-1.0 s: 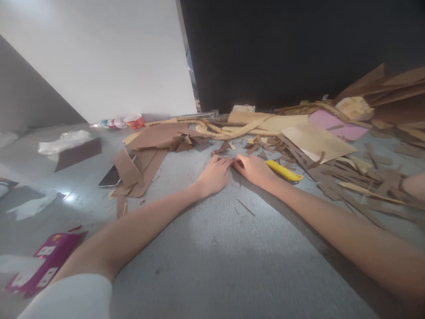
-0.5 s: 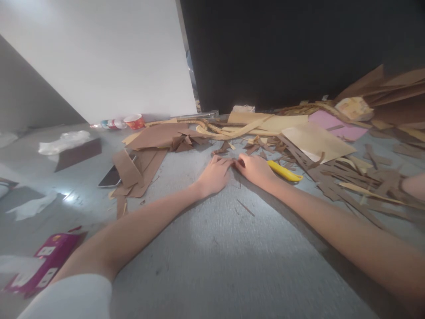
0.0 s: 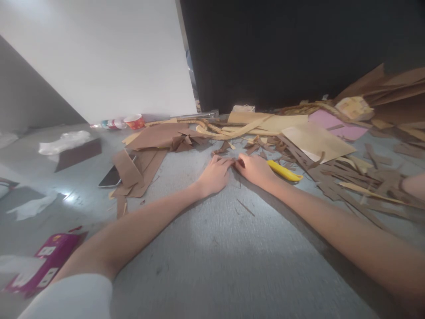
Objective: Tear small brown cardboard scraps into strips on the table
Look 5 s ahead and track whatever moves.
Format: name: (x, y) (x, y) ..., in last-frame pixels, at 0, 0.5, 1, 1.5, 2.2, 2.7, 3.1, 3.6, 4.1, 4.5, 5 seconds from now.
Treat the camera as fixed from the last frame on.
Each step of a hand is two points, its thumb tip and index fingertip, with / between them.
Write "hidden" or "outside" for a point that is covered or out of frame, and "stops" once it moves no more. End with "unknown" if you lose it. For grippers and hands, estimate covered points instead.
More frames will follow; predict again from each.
right hand: (237, 163)/(240, 166) (237, 163)/(239, 166) (237, 163)/(239, 166) (237, 163)/(239, 166) (237, 162)/(240, 166) (237, 162)/(239, 165) (236, 163)/(238, 165) (237, 162)/(239, 164) (236, 161)/(241, 164) (243, 156)/(243, 162) (237, 163)/(239, 162)

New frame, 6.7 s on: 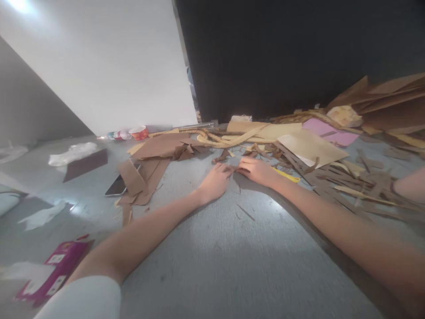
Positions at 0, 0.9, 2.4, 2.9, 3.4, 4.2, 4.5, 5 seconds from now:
right hand: (237, 171)/(235, 174) (237, 167)/(241, 170) (235, 162)/(241, 169) (233, 166)/(239, 170) (234, 170)/(234, 173) (236, 167)/(239, 171) (236, 168)/(240, 169) (233, 169)/(243, 180)

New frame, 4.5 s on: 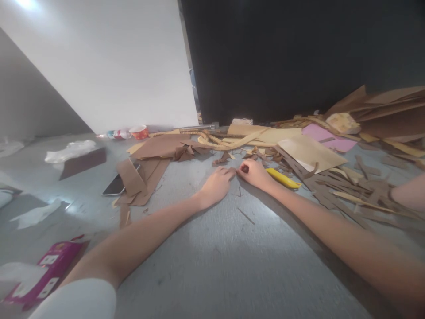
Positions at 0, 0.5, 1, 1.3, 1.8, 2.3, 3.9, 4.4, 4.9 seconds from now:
left hand: (226, 179)/(237, 176) (225, 178)/(233, 177) (224, 179)/(233, 171) (224, 179)/(232, 171) (232, 171)/(232, 174) (231, 169)/(228, 173) (228, 169)/(228, 174) (233, 174)/(233, 178) (234, 178)/(237, 179)
right hand: (237, 171)/(241, 172) (234, 172)/(243, 183) (243, 163)/(241, 158) (239, 168)/(235, 169) (239, 173)/(233, 169) (235, 169)/(236, 176) unknown

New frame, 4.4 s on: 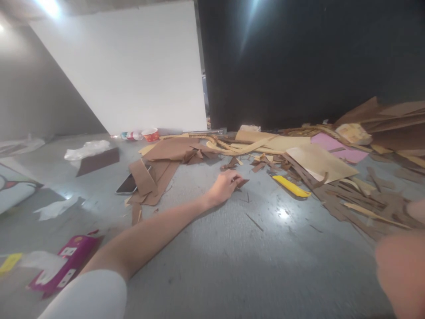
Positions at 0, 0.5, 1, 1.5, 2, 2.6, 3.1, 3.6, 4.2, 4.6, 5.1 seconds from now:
small brown cardboard scrap: (241, 183) (242, 184) (257, 190) (253, 194) (255, 191) (254, 194) (253, 192) stops
left hand: (242, 179)/(241, 183) (243, 183)/(246, 184) (258, 194)/(260, 196) (249, 195)/(253, 200) (249, 200)/(259, 202) (247, 202)/(257, 203) (244, 201)/(256, 201) (243, 199)/(257, 199) (241, 200)/(255, 197) (239, 200)/(255, 198) (241, 197)/(255, 192)

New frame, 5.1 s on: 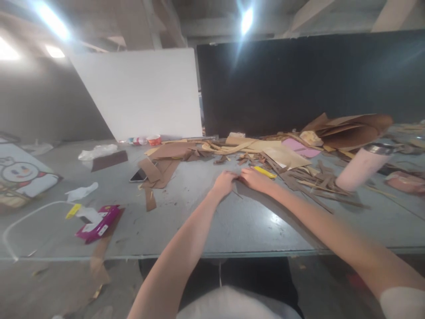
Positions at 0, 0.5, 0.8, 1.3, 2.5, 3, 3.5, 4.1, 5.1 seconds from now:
left hand: (229, 183)/(240, 180) (229, 178)/(238, 174) (233, 173)/(236, 174) (233, 172)/(233, 177) (233, 172)/(234, 177) (234, 172)/(234, 177) (234, 167)/(234, 173) (235, 171)/(234, 175) (236, 173)/(235, 178)
right hand: (240, 179)/(242, 181) (239, 175)/(240, 180) (239, 172)/(240, 177) (235, 173)/(238, 178) (235, 172)/(238, 170) (235, 174)/(236, 172) (235, 173)/(233, 174) (237, 170)/(237, 175) (234, 172)/(242, 181)

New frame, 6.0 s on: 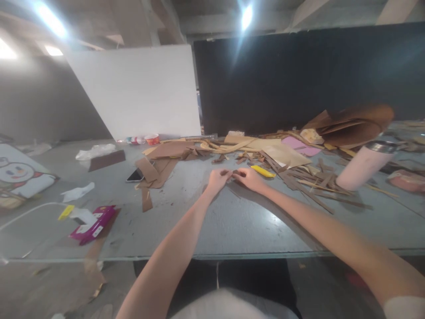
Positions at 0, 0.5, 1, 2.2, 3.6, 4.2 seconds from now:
small brown cardboard scrap: (232, 175) (232, 173) (232, 174) (212, 168) (213, 171) (220, 169)
left hand: (232, 172)/(232, 176) (231, 171)/(231, 174) (232, 172)/(231, 178) (212, 171)/(214, 167) (214, 173)/(214, 174) (216, 167)/(219, 173)
right hand: (231, 175)/(240, 181) (232, 175)/(236, 182) (231, 178)/(239, 182) (232, 163)/(232, 158) (232, 159)/(236, 161) (233, 165)/(234, 163)

